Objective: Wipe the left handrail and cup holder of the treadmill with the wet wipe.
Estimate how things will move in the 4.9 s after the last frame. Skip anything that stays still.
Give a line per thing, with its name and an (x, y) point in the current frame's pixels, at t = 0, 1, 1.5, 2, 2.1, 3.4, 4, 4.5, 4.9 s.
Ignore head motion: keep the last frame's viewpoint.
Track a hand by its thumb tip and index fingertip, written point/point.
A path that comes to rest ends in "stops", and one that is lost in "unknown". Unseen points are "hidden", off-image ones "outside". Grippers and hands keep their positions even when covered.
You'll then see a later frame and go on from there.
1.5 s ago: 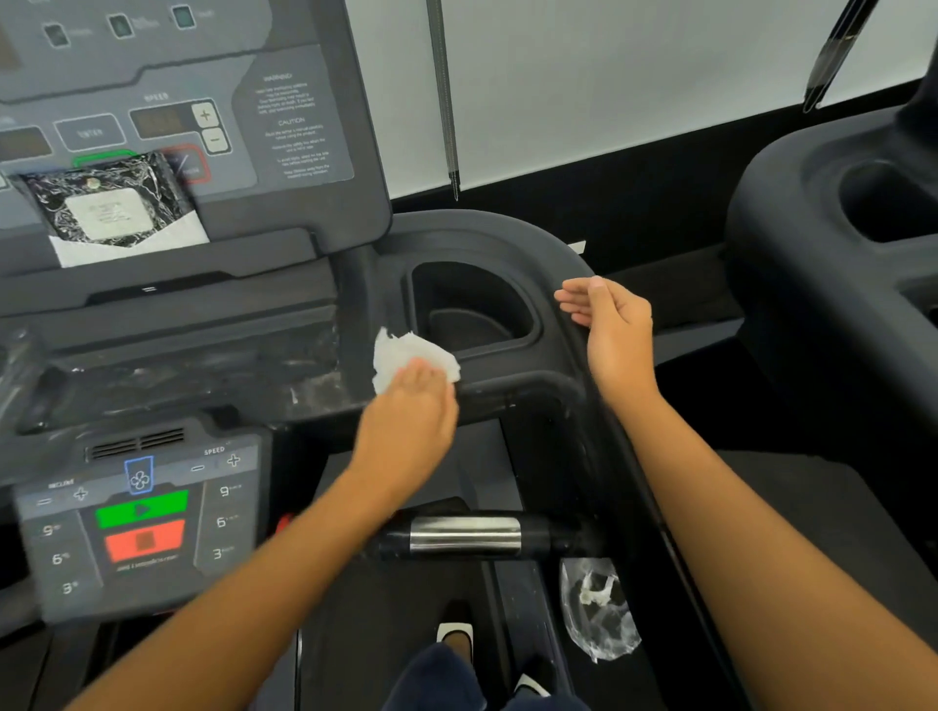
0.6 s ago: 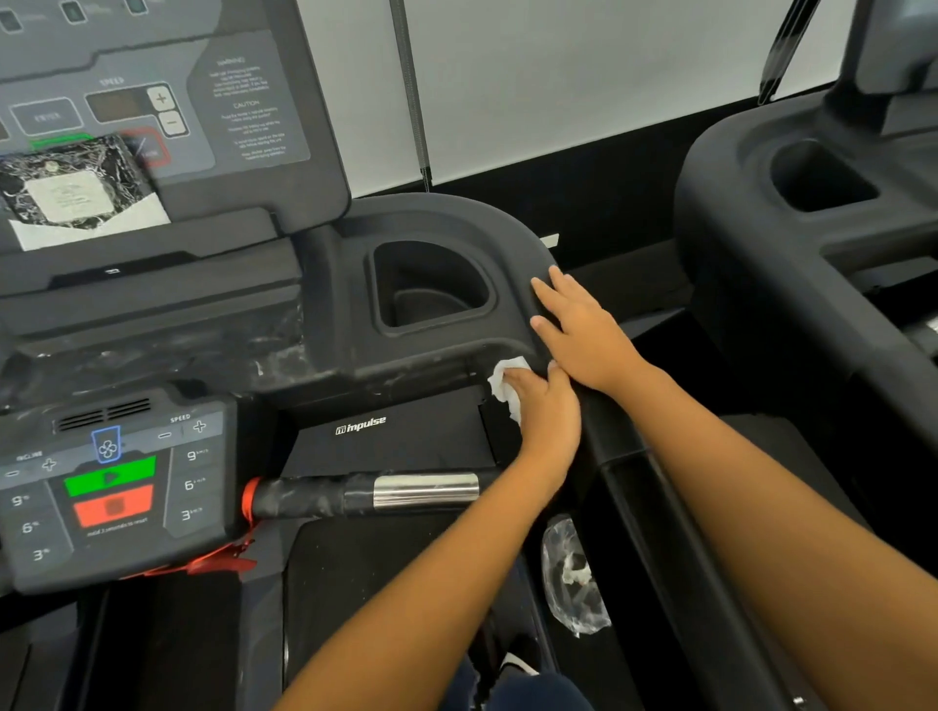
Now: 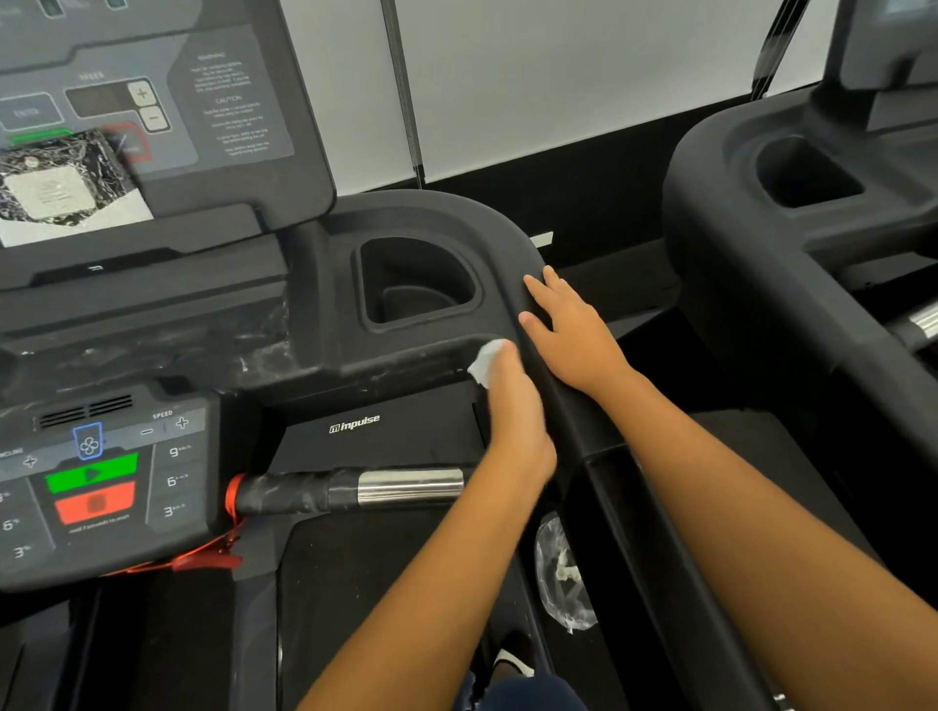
white wet wipe: (488, 362) (425, 392) (431, 364) (454, 329) (456, 326) (412, 385) (452, 387) (385, 392) (347, 401)
left hand: (507, 345)/(534, 346) (367, 376)/(378, 395) (371, 370)/(388, 365) (461, 369)/(465, 336) (466, 369)/(468, 316) (414, 371)/(396, 400) (425, 374)/(415, 373) (393, 360)/(387, 367) (345, 418)/(346, 424)
right hand: (524, 312)/(532, 269) (524, 309)/(532, 269) (525, 309)/(532, 271) (518, 314)/(533, 273) (518, 313)/(534, 272) (497, 331)/(524, 277) (491, 321)/(524, 278) stops

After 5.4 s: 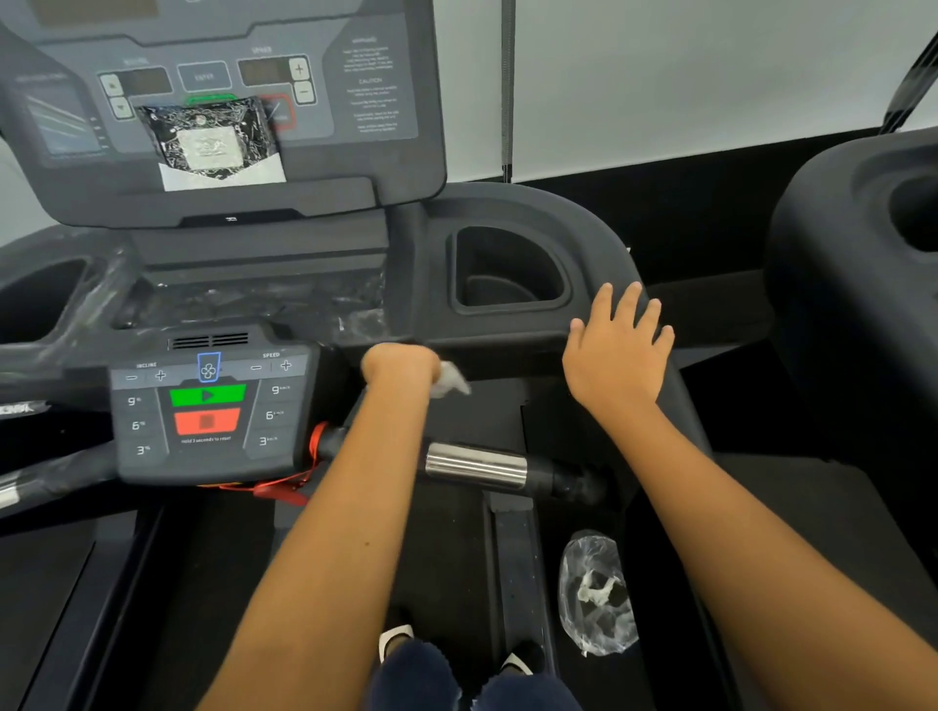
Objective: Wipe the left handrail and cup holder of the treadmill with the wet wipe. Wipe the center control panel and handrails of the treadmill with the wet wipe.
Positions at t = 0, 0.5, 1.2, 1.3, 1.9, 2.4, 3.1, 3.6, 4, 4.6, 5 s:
white wet wipe: (448, 380) (408, 367) (396, 362) (357, 416) (535, 453) (544, 458) (534, 433) (522, 445) (542, 459) (568, 494) (566, 515)
left hand: (459, 390)/(422, 386) (371, 366)/(382, 354) (335, 342)/(340, 325) (340, 349)/(352, 332) (411, 437)/(420, 425) (414, 431)/(403, 451) stops
right hand: (581, 324)/(616, 285) (473, 346)/(473, 354) (406, 398)/(401, 351) (361, 441)/(365, 407) (528, 452)/(541, 474) (536, 462)/(548, 471) (539, 432)/(551, 462) (516, 449)/(536, 446) (481, 466)/(488, 457) (528, 510)/(563, 469) (620, 525)/(599, 507)

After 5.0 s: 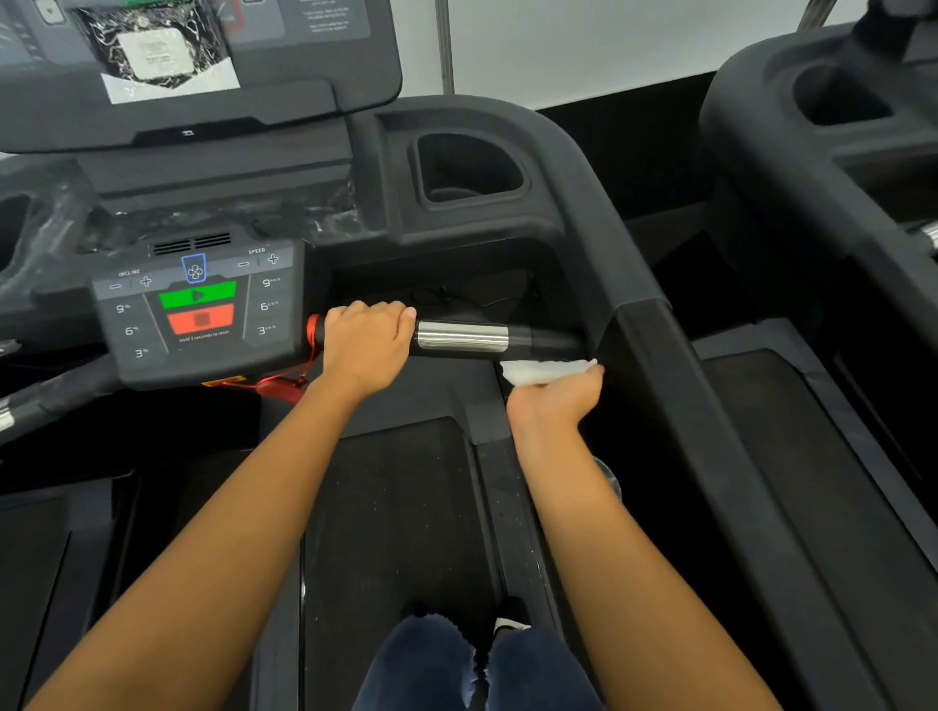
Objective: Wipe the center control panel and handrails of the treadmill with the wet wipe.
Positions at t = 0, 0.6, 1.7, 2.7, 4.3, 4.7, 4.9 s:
white wet wipe: (545, 371) (520, 356) (525, 341) (414, 337) (318, 349) stops
left hand: (404, 307)/(397, 333) (405, 308)/(398, 332) (387, 298)/(397, 291) (272, 318)/(298, 293) (319, 329)/(346, 321) (336, 325)/(345, 333) (339, 322)/(345, 331)
right hand: (592, 364)/(572, 363) (538, 309)/(521, 313) (453, 325)/(461, 322) (375, 379)/(375, 316) (425, 295)/(420, 267) (423, 296)/(416, 275) (421, 301)/(414, 277)

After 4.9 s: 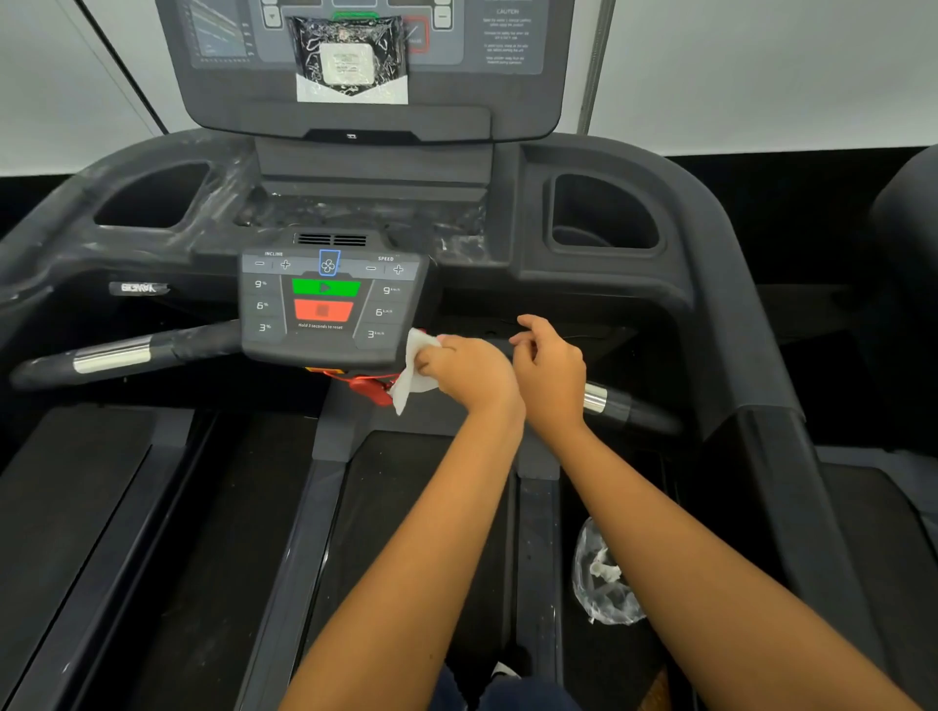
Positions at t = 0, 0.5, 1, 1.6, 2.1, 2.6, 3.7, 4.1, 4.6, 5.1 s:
white wet wipe: (413, 367) (441, 384) (499, 369) (445, 365) (444, 363) (448, 203) (441, 222) (461, 173) (399, 193) (332, 196)
left hand: (443, 343)/(443, 349) (478, 363)/(483, 365) (492, 371)/(518, 348) (423, 389)/(442, 383) (436, 293)/(453, 278) (354, 237)/(351, 224) (385, 216)/(382, 240) (386, 213)/(385, 239) (374, 209)/(373, 231) (283, 213)/(285, 198)
right hand: (525, 340)/(523, 314) (538, 343)/(528, 320) (554, 318)/(536, 314) (455, 362)/(473, 350) (445, 361)/(463, 365) (461, 203)/(460, 218) (440, 226)/(469, 196) (475, 187)/(477, 172) (383, 229)/(383, 205) (318, 223)/(311, 206)

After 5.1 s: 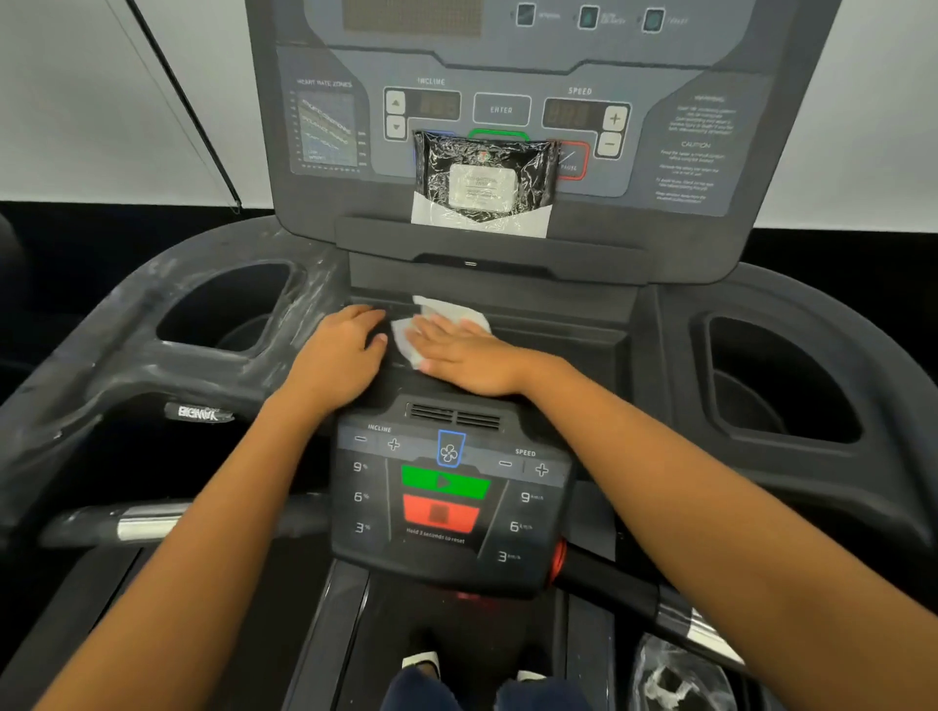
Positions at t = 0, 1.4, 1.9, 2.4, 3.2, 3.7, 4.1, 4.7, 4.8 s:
white wet wipe: (437, 325) (378, 331) (365, 328) (369, 331) (435, 376) (504, 380) (440, 366) (463, 373) (519, 382)
left hand: (376, 339)/(376, 315) (304, 316)/(300, 296) (304, 317)/(299, 296) (304, 316)/(300, 297) (309, 318)/(300, 296) (344, 343)/(345, 316) (353, 343)/(355, 319) stops
right hand: (420, 362)/(408, 332) (345, 371)/(355, 331) (323, 358)/(353, 315) (322, 368)/(351, 324) (445, 371)/(456, 385) (510, 384)/(485, 380) (468, 385)/(441, 372) (500, 388)/(460, 376) (538, 391)/(499, 380)

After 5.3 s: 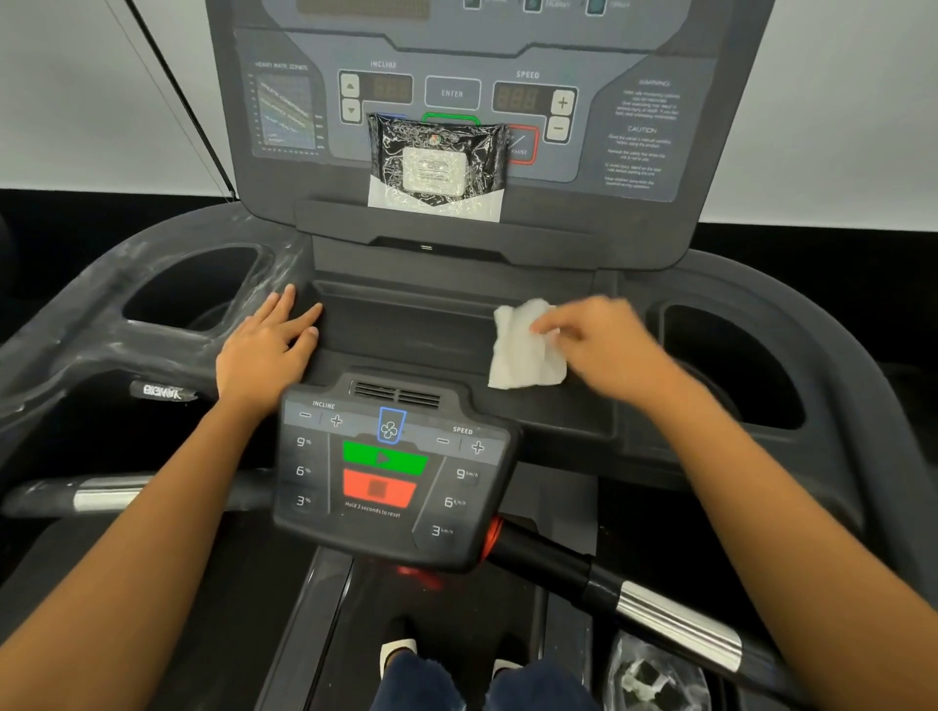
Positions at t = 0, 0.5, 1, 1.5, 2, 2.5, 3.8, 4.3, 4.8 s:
white wet wipe: (525, 346) (505, 363) (484, 357) (350, 327) (306, 296) (308, 285) (253, 294) (248, 296) (245, 318)
left hand: (307, 327)/(316, 304) (307, 327)/(315, 303) (306, 328)/(314, 304) (303, 325)/(311, 301) (270, 312)/(281, 300) (231, 314)/(232, 283) (221, 329)/(220, 337) stops
right hand: (554, 341)/(530, 336) (522, 391)/(526, 400) (535, 385)/(504, 374) (307, 360)/(334, 367) (291, 336)/(297, 291) (251, 320)/(304, 274) (222, 317)/(244, 272) (223, 317)/(237, 277) (227, 349)/(229, 311)

